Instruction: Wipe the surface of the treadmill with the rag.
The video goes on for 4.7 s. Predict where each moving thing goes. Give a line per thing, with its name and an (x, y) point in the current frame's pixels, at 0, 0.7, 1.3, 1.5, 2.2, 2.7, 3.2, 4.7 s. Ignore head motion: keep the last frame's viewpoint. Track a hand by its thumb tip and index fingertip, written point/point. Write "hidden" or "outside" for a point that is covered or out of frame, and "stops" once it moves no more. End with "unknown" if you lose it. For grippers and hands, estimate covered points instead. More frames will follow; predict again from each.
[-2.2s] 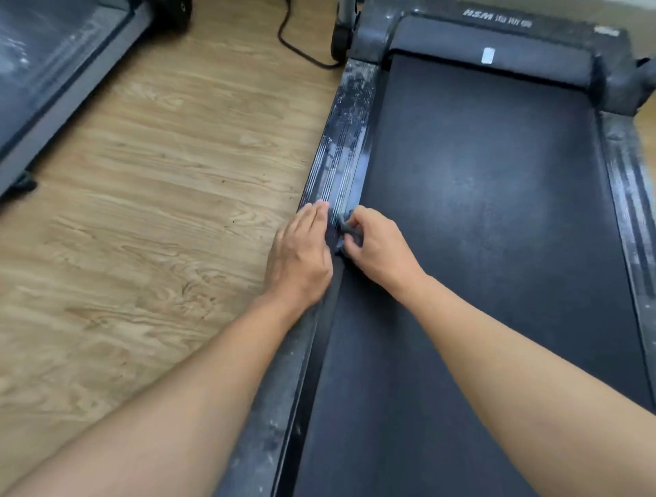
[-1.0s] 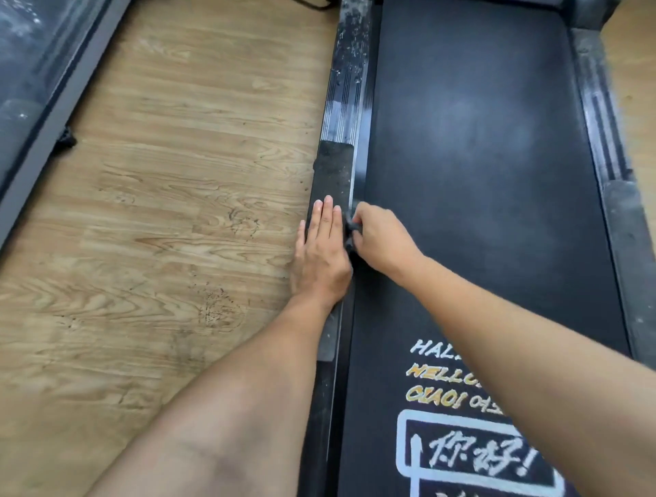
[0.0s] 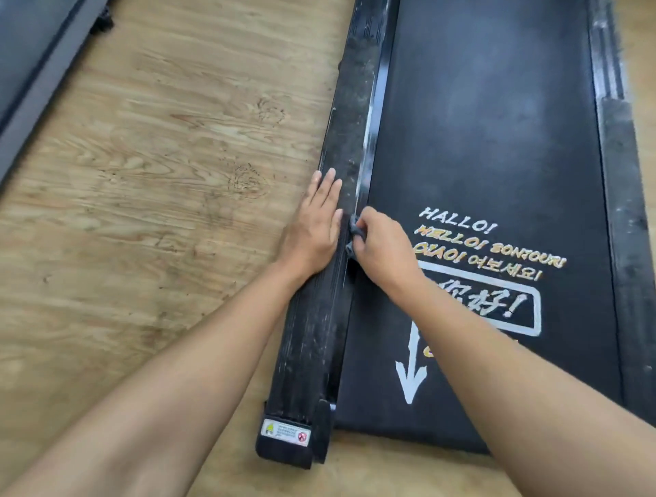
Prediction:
blue-gray rag: (355, 236) (328, 392) (508, 311) (470, 348) hidden hidden hidden outside
left hand: (336, 209)/(334, 183) (329, 215)/(328, 186) (406, 315)/(415, 288) (420, 354)/(420, 308) unknown
right hand: (362, 239)/(361, 235) (336, 393)/(341, 394) (520, 323)/(529, 315) (482, 361)/(489, 344) unknown

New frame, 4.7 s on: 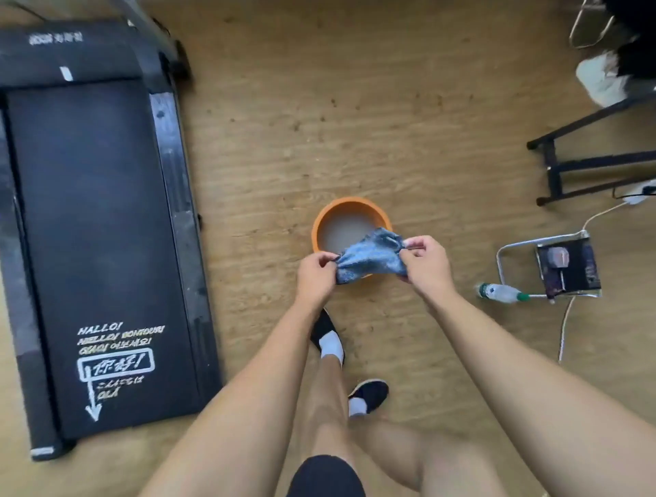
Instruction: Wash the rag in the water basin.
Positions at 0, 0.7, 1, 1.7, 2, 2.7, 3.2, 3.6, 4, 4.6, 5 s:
blue-gray rag: (371, 257) (354, 243) (347, 244) (342, 242) (347, 240) (347, 239) (349, 240) (347, 237) (351, 245) (346, 236) (351, 243)
left hand: (332, 269)/(342, 264) (351, 254)/(343, 244) (340, 248)/(337, 247) (337, 236)/(339, 240) (340, 235)/(340, 244) (337, 237)/(329, 235) (342, 234)/(348, 243) (340, 244)/(343, 237) (342, 237)/(348, 243) (336, 236)/(350, 237) (342, 235)/(348, 248)
right hand: (400, 252)/(400, 250) (367, 247)/(359, 234) (353, 247)/(353, 245) (340, 242)/(343, 237) (349, 227)/(351, 232) (357, 235)/(354, 236) (349, 234)/(349, 235) (352, 240)/(345, 234) (348, 237)/(345, 237) (343, 236)/(343, 236) (349, 234)/(348, 235)

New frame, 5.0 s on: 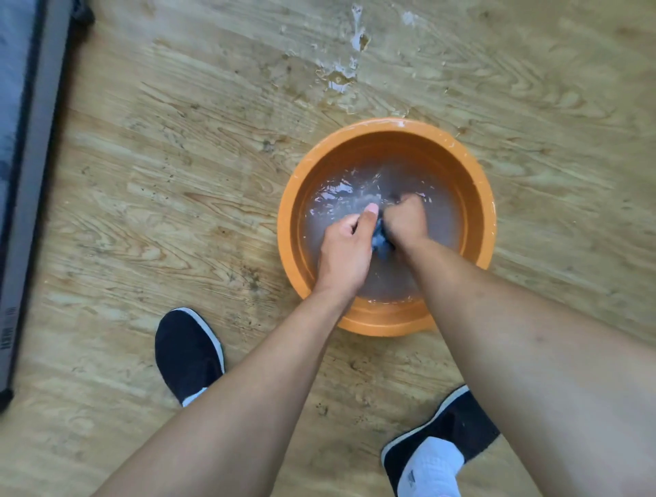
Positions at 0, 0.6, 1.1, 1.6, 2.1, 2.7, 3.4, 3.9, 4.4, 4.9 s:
blue-gray rag: (379, 235) (372, 234) (378, 234) (367, 231) (388, 204) (384, 247) (358, 223) (366, 227) (381, 228) (377, 259)
left hand: (368, 205)/(365, 244) (359, 203)/(388, 234) (344, 214)/(332, 209) (350, 205)/(371, 230) (347, 202)/(344, 199) (362, 233)/(335, 223) (360, 196)/(373, 200) (348, 184)/(356, 191) (339, 207)/(326, 191) (368, 203)/(389, 224)
right hand: (384, 213)/(383, 213) (370, 212)/(370, 222) (413, 212)/(408, 216) (368, 208)/(372, 219) (417, 211)/(415, 199) (425, 249)/(441, 271) (363, 250)/(370, 250) (398, 220)/(394, 223) (419, 225)/(421, 209) (374, 204)/(378, 185)

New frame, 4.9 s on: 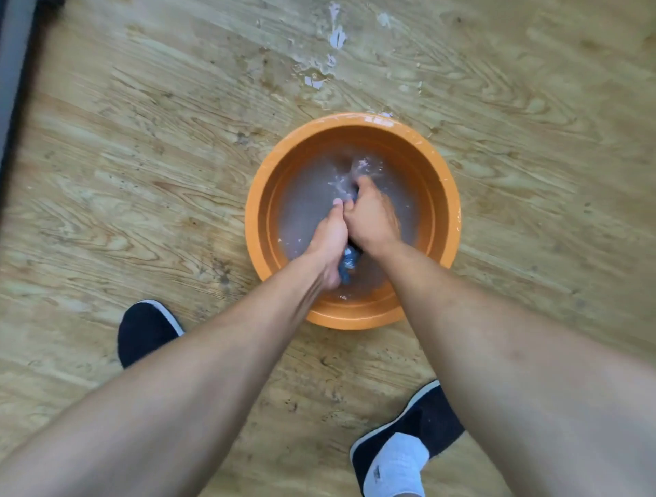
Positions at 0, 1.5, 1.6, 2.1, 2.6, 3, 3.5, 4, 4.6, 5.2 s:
blue-gray rag: (350, 254) (341, 232) (337, 236) (351, 236) (341, 232) (350, 219) (361, 225) (360, 244) (356, 244) (390, 282)
left hand: (341, 198)/(362, 220) (326, 189)/(352, 216) (329, 185)/(349, 217) (336, 218)/(343, 228) (341, 227)/(332, 223) (332, 216)/(349, 227) (333, 204)/(339, 233) (301, 199)/(293, 242) (359, 205)/(376, 188) (386, 175)/(393, 236)
right hand: (348, 200)/(353, 182) (337, 203)/(339, 204) (329, 198)/(330, 195) (354, 212)/(355, 214) (369, 212)/(374, 212) (339, 208)/(345, 217) (396, 206)/(392, 213) (392, 222)/(404, 231) (464, 283)/(479, 227) (429, 270)/(376, 265)

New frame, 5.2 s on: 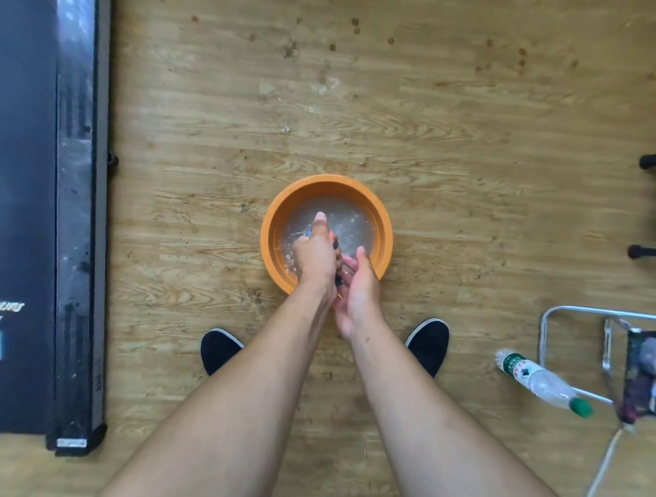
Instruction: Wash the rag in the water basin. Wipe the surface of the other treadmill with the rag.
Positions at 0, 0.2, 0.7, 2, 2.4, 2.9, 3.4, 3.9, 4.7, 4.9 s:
blue-gray rag: (337, 261) (356, 252) hidden hidden hidden hidden hidden hidden hidden hidden
left hand: (322, 215)/(330, 241) (344, 229)/(362, 241) (316, 293)/(328, 261) unknown
right hand: (358, 251)/(334, 257) (368, 232)/(331, 239) (337, 224)/(344, 246) unknown

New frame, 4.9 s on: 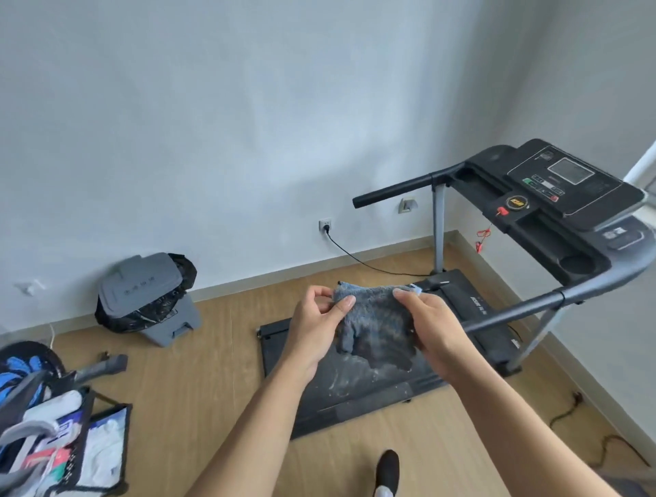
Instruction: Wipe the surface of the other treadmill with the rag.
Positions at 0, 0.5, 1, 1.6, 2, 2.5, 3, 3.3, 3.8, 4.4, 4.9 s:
blue-gray rag: (375, 325) (376, 211) (361, 179) (385, 165) (423, 156) (453, 135) (455, 142) (463, 146) (476, 172) (474, 170) (466, 161)
left hand: (352, 294)/(338, 291) (363, 201)/(364, 190) (350, 171)/(353, 163) (383, 158)/(387, 152) (421, 148)/(421, 146) (456, 118)/(450, 128) (464, 126)/(459, 129) (468, 137)/(461, 142) (479, 157)/(471, 173) (485, 159)/(480, 161) (477, 159)/(478, 164)
right hand: (392, 283)/(387, 307) (402, 215)/(394, 217) (393, 170)/(379, 180) (390, 164)/(405, 161) (434, 158)/(439, 155) (481, 133)/(476, 132) (488, 138)/(476, 145) (482, 128)/(481, 143) (507, 161)/(506, 166) (492, 159)/(491, 165) (483, 150)/(482, 142)

